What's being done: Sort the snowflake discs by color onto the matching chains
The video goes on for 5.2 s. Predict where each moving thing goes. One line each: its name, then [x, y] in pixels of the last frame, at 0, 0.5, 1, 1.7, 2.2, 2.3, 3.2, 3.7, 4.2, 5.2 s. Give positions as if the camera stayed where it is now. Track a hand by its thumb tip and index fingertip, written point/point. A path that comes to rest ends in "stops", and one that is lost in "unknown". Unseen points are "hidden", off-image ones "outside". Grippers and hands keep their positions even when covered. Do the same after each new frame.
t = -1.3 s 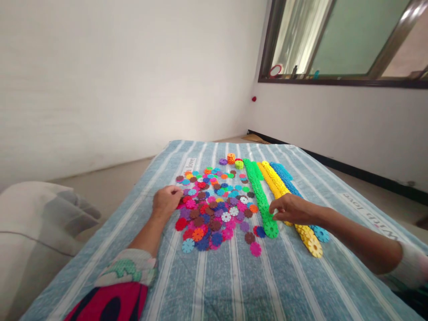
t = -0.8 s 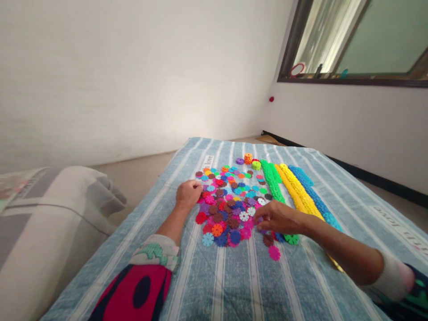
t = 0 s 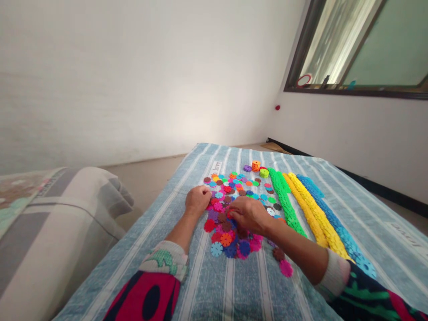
orange snowflake disc: hidden hidden hidden hidden [232, 200] [235, 202] [263, 240] [247, 230] [250, 235] [250, 235]
yellow snowflake disc: hidden hidden hidden [245, 206] [245, 206] [245, 206] [245, 206] [245, 206] [245, 206] [257, 197]
right hand: [231, 213]/[229, 215] [215, 208]/[220, 202] [238, 186]/[242, 190] [239, 190]/[242, 189] [234, 198]/[233, 203] [236, 199]/[236, 204] [264, 240]/[262, 244] [250, 231]/[250, 239] [255, 217]/[252, 222] [258, 196]/[259, 200]

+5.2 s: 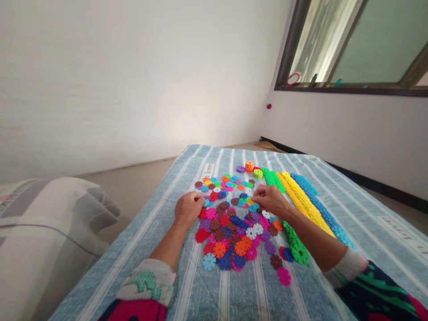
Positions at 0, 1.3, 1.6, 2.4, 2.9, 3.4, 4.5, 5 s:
yellow snowflake disc: [251, 202] [321, 239] [321, 246] hidden hidden hidden hidden hidden
yellow snowflake disc: hidden hidden hidden hidden [219, 195] [221, 191] [295, 215] [323, 238]
right hand: [252, 200]/[254, 204] [325, 235]/[321, 239] [299, 230]/[299, 238] [209, 212]/[212, 204] [218, 198]/[222, 197] [220, 191]/[224, 194] [299, 212]/[297, 216] [327, 236]/[324, 243]

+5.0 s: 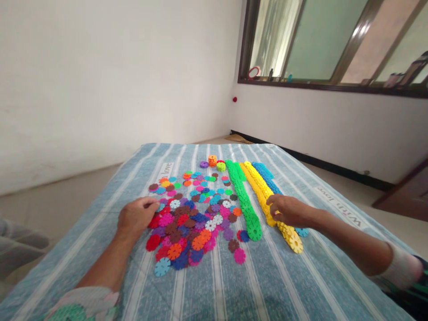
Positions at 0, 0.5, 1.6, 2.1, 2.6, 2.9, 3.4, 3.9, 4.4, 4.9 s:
yellow snowflake disc: [272, 218] [271, 228] hidden hidden hidden hidden hidden hidden hidden hidden
yellow snowflake disc: [165, 185] [165, 185] [167, 190] [236, 200] [273, 220] [274, 228] stops
right hand: [276, 216]/[274, 223] [247, 212]/[248, 215] [170, 188]/[173, 189] [237, 199]/[240, 202] [275, 215]/[276, 221] [274, 221]/[275, 228] [250, 224]/[253, 231] [180, 235]/[177, 229] [198, 227]/[199, 226] [210, 256]/[208, 244]

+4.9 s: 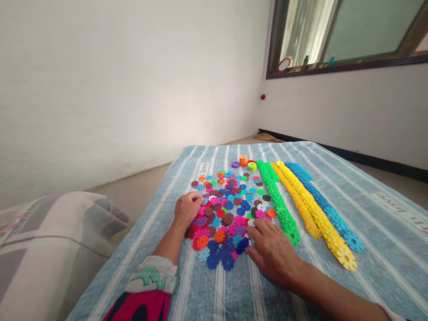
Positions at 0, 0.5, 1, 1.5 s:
left hand: [201, 198]/[202, 201] [201, 198]/[202, 199] [205, 198]/[206, 200] [220, 201]/[220, 204]
right hand: [246, 247]/[244, 237] [232, 258]/[231, 246] [246, 284]/[250, 288] [241, 282]/[249, 287]

